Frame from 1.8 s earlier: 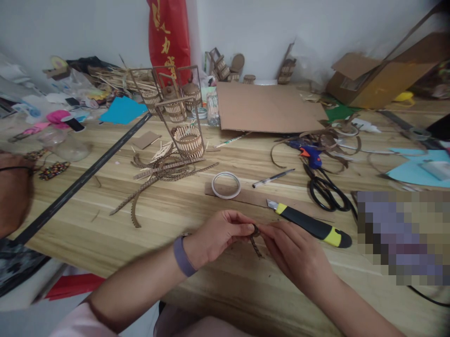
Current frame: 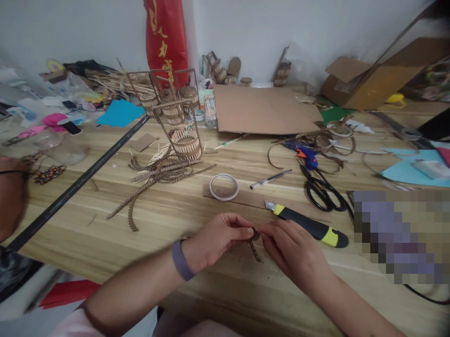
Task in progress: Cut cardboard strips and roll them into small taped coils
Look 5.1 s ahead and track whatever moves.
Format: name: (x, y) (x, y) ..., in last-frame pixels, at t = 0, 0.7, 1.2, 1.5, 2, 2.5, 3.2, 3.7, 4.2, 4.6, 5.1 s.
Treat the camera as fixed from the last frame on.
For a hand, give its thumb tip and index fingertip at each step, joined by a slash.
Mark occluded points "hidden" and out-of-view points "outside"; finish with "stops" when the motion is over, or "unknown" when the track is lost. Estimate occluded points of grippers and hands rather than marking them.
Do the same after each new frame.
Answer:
small cardboard coil: (254, 234) (263, 253) (247, 222) (248, 223) (255, 233) (259, 243) (259, 241) (265, 249) (259, 240) (243, 219) (193, 179)
left hand: (261, 233)/(251, 228) (273, 256)/(247, 232) (256, 222)/(235, 215) (256, 221)/(235, 215) (262, 233)/(234, 222) (263, 246)/(238, 228) (252, 241)/(249, 249) (258, 248)/(260, 257) (258, 248)/(266, 230) (244, 223)/(243, 216) (198, 180)/(195, 181)
right hand: (264, 232)/(257, 235) (267, 223)/(267, 228) (266, 253)/(264, 234) (261, 246)/(256, 251) (274, 240)/(270, 244) (270, 241)/(268, 246) (259, 243)/(266, 242) (266, 261)/(257, 251) (262, 251)/(256, 239) (265, 224)/(260, 224) (272, 221)/(270, 228)

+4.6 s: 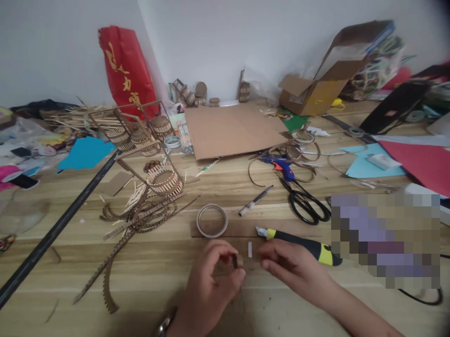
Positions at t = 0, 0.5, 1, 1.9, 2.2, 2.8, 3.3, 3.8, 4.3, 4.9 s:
small cardboard coil: (238, 261) (177, 219) (186, 217) (221, 236) (213, 231) (240, 264) (254, 285) (256, 291) (255, 282) (254, 282)
long corrugated cardboard strip: hidden hidden hidden hidden (293, 275) (278, 256) (281, 288) (281, 293) (280, 299) hidden
left hand: (239, 267)/(237, 256) (182, 220)/(179, 220) (189, 218)/(185, 219) (227, 245)/(223, 238) (215, 237)/(212, 228) (242, 269)/(243, 257) (253, 288)/(259, 275) (255, 299)/(261, 285) (258, 288)/(245, 275) (266, 297)/(245, 289)
right hand: (260, 261)/(256, 259) (266, 252)/(267, 259) (264, 262)/(264, 270) unknown

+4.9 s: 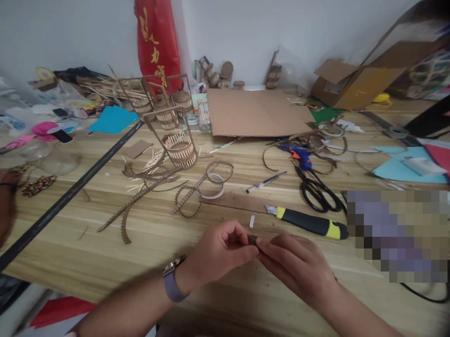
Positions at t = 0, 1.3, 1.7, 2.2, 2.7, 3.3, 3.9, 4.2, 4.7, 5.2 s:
small cardboard coil: (252, 242) (253, 242) (258, 245) (258, 245) (256, 240) (254, 242) (252, 243) (253, 252) (248, 244) (250, 242)
long corrugated cardboard strip: hidden (346, 262) (355, 277) (345, 290) (266, 246) (285, 224) (299, 223) (257, 219) (262, 208) (298, 289)
left hand: (262, 252)/(242, 247) (259, 245)/(258, 232) (253, 246)/(265, 240) (254, 248)/(260, 241) (261, 247)/(258, 225) (263, 255)/(258, 232) (266, 256)/(260, 243) (266, 270)/(267, 260) (254, 252)/(258, 243) (253, 253)/(260, 239)
right hand: (262, 250)/(256, 247) (266, 249)/(263, 242) (264, 246)/(259, 242) (263, 249)/(261, 246) (270, 249)/(263, 242) (267, 255)/(253, 248) (270, 257)/(254, 249) (271, 264)/(258, 254) (270, 257)/(251, 251) (261, 253)/(260, 246)

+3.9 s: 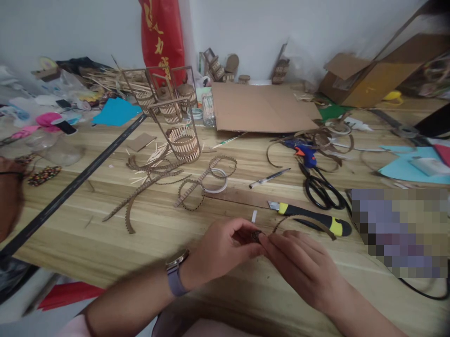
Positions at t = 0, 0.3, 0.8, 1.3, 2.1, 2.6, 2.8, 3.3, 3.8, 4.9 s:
small cardboard coil: (255, 236) (256, 245) (251, 237) (253, 235) (255, 235) (200, 190) (218, 200) (220, 201) (222, 210) (243, 239)
long corrugated cardboard strip: (304, 218) (260, 213) (266, 202) (300, 280) (313, 279) (244, 199) (257, 233) (245, 193) (273, 214) (280, 282)
curled corrugated cardboard strip: (203, 176) (203, 176) (203, 176) (203, 176) (203, 176) (203, 176) (203, 176) (202, 177) (220, 174) (221, 185)
white tape roll: (214, 181) (214, 181) (214, 181) (214, 181) (214, 181) (214, 181) (214, 181) (214, 181) (214, 181) (253, 207)
left hand: (269, 249)/(262, 237) (269, 262)/(270, 253) (257, 245)/(261, 237) (256, 245)/(263, 232) (258, 243)/(266, 227) (203, 196)/(205, 194) (216, 201)/(220, 198) (222, 204)/(220, 203) (224, 216)/(223, 215) (248, 253)/(250, 240)
right hand: (273, 250)/(257, 242) (274, 256)/(261, 247) (272, 250)/(255, 243) (264, 246)/(263, 239) (267, 237)/(262, 239) unknown

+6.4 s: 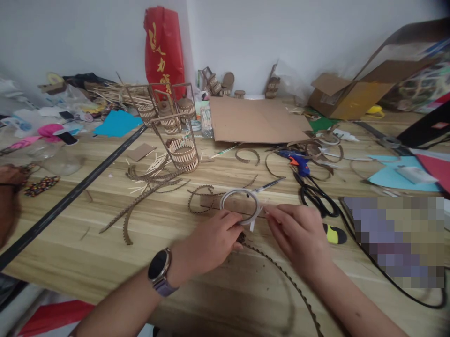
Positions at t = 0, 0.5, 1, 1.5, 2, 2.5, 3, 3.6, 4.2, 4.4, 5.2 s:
small cardboard coil: (240, 238) (243, 240) (237, 233) hidden hidden hidden (256, 242) (253, 238) stops
long corrugated cardboard strip: (292, 281) (293, 285) (295, 279) (302, 288) (303, 300) (302, 303) (299, 293) (296, 293) (305, 292) (301, 293) (299, 286)
white tape roll: (239, 206) (240, 208) (234, 203) (230, 208) stops
short piece of white tape: (259, 211) (262, 216) (261, 216) (261, 216) (251, 213) (261, 213) (271, 233) (264, 236) (263, 231) stops
left hand: (241, 245)/(240, 236) (243, 247)/(241, 240) (239, 241)/(236, 234) (254, 244)/(254, 239) (262, 252)/(264, 246) (260, 248)/(261, 245) (264, 255)/(265, 236) (264, 255)/(259, 231) (265, 255)/(258, 231) (263, 248)/(258, 231) (263, 249)/(258, 232)
right hand: (272, 216)/(263, 208) (268, 216)/(265, 218) (299, 198)/(297, 200) (265, 217)/(263, 217) (258, 226)/(254, 213) (266, 221)/(267, 213) (275, 233)/(272, 228) (265, 237)/(262, 231) (259, 235)/(264, 233) stops

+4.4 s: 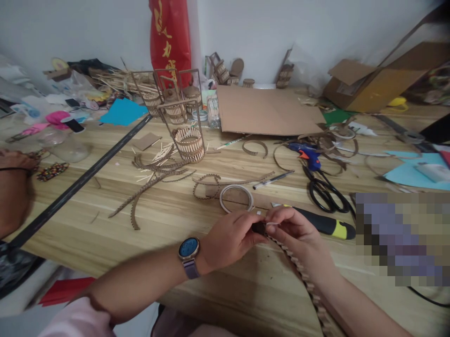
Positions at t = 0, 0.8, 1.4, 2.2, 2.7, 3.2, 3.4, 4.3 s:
long corrugated cardboard strip: (308, 284) (306, 277) (307, 277) (296, 279) (295, 282) (304, 292) (299, 289) (295, 285)
left hand: (270, 239)/(264, 222) (270, 240)/(264, 224) (266, 238)/(266, 225) (260, 236)/(270, 231) (259, 233)/(258, 236) (260, 231)/(263, 218) (263, 224)/(262, 219) (259, 224)/(257, 221)
right hand: (267, 226)/(273, 225) (268, 224)/(274, 223) (269, 226)/(270, 219) (266, 226)/(262, 219) (265, 230)/(261, 225) (261, 225)/(258, 220) (262, 222)/(257, 217) (260, 222)/(266, 218)

